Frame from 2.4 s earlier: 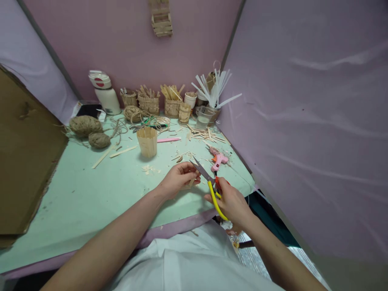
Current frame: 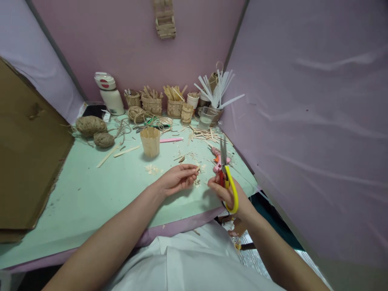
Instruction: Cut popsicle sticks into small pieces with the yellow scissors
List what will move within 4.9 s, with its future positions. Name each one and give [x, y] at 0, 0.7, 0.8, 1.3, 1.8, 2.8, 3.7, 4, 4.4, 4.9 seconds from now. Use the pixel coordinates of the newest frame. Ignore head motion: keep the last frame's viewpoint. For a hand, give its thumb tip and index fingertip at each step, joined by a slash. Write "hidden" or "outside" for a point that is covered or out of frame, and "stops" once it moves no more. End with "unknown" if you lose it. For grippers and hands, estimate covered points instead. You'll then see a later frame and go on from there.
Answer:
yellow and red handled scissors: [227, 171] [223, 166] [222, 166] [210, 184] [208, 185] [209, 185] [213, 183] [222, 166] [198, 161] [176, 187]
short wooden popsicle stick: [198, 171] [201, 184] [200, 182] [197, 177] [198, 178] [199, 178] [197, 178] [196, 180] [183, 191] [155, 186]
left hand: [198, 171]/[198, 169] [207, 180]/[205, 180] [205, 176]/[204, 177] [202, 171]/[199, 170] [201, 172]/[199, 169] [201, 172]/[200, 170] [202, 171]/[199, 170] [201, 173]/[198, 174] [186, 183]/[186, 186] [157, 177]/[156, 180]
right hand: [209, 183]/[216, 183] [206, 171]/[213, 171] [207, 173]/[213, 174] [202, 192]/[211, 194] [202, 192]/[211, 190] [202, 194]/[212, 189] [206, 189]/[213, 195] [204, 175]/[211, 175] [184, 176]/[191, 172] [170, 198]/[182, 209]

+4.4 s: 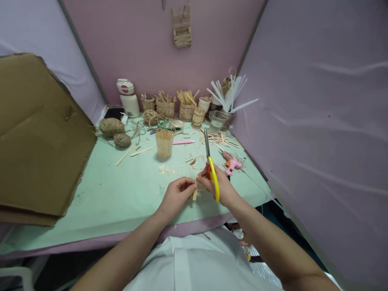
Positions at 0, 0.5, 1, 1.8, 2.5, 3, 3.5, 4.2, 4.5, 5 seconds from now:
yellow and red handled scissors: [211, 163] [189, 188] [180, 189] [179, 189] [179, 189] [208, 180] [230, 186] [221, 189] stops
short wooden popsicle stick: [195, 192] [169, 185] [167, 186] [166, 188] [166, 187] [195, 206] [206, 177] stops
left hand: [199, 184]/[198, 188] [171, 177]/[169, 180] [168, 177]/[168, 181] [168, 177]/[168, 182] [167, 178]/[166, 182] [198, 198]/[199, 201] [213, 171]/[209, 173] [213, 170]/[210, 174] stops
right hand: [196, 177]/[203, 174] [184, 198]/[195, 210] [176, 197]/[190, 209] [173, 197]/[188, 207] [172, 194]/[187, 205] [205, 184]/[213, 198] [228, 191]/[224, 201] [215, 199]/[220, 207] stops

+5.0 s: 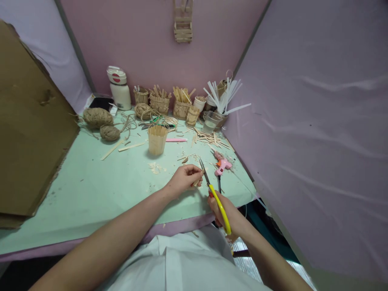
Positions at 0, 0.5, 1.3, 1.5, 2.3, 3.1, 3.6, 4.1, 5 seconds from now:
yellow and red handled scissors: [212, 188] [213, 190] [216, 194] [216, 194] [217, 195] [223, 182] [231, 171] [220, 179] [212, 190]
short wooden popsicle stick: [199, 176] [199, 177] [201, 175] [202, 175] [201, 177] [203, 174] [206, 183] [204, 178] [202, 180]
left hand: [207, 171]/[203, 176] [206, 173]/[203, 176] [206, 175]/[203, 178] [206, 175]/[203, 179] [205, 176]/[202, 180] [206, 172]/[202, 174] [209, 181]/[208, 185] [208, 178]/[207, 178] [206, 176]/[203, 175]
right hand: [206, 198]/[211, 206] [207, 199]/[212, 207] [210, 203]/[215, 211] [210, 204]/[216, 213] [212, 206]/[217, 215] [210, 191]/[218, 195] [210, 180]/[219, 181] [211, 186]/[216, 191] [205, 196]/[209, 204]

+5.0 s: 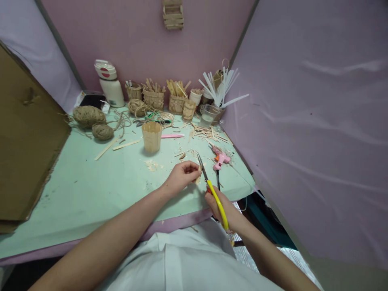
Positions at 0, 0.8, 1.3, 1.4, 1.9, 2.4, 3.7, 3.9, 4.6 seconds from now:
right hand: [203, 192]/[208, 199] [203, 192]/[207, 200] [202, 194]/[209, 200] [203, 194]/[209, 201] [205, 196]/[212, 205] [211, 193]/[213, 203] [207, 196]/[213, 203] [207, 195]/[213, 203] [207, 199]/[213, 205]

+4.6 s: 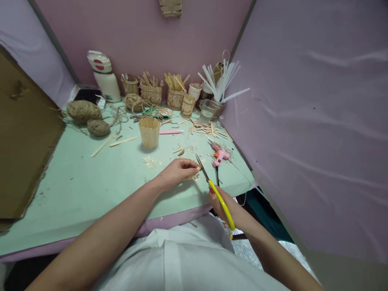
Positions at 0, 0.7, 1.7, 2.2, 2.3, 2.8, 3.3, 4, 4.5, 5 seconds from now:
yellow and red handled scissors: [212, 185] [213, 188] [223, 174] [228, 160] [228, 160] [212, 179] [207, 181] stops
short wooden popsicle stick: [198, 168] [196, 168] [197, 167] [200, 177] [202, 176] [197, 168] [196, 170] [195, 171] [196, 169] [196, 167]
right hand: [205, 195]/[212, 201] [207, 197]/[213, 205] [210, 184]/[217, 186] [205, 170]/[212, 169] [205, 170]/[213, 169] [203, 186]/[210, 191] [201, 188]/[204, 196] [200, 187]/[203, 197] [201, 191]/[206, 198] unknown

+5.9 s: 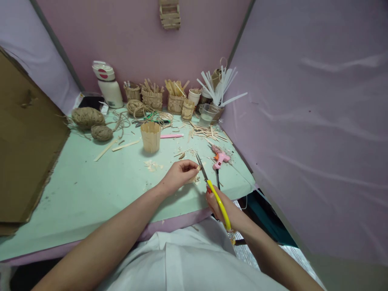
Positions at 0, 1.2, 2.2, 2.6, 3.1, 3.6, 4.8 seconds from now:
yellow and red handled scissors: [210, 185] [210, 185] [204, 185] [185, 194] [173, 185] [169, 184] [166, 185]
short wooden popsicle stick: [198, 170] [197, 170] [174, 179] [148, 185] [153, 172] [153, 175] [153, 176]
left hand: [202, 170]/[200, 171] [200, 172]/[200, 172] [179, 175]/[176, 178] [150, 182]/[150, 182] [158, 172]/[156, 174] stops
right hand: [205, 192]/[209, 201] [206, 193]/[211, 202] [203, 192]/[201, 203] [184, 202]/[186, 212] [168, 194]/[178, 204] [161, 195]/[177, 201] [159, 194]/[177, 203]

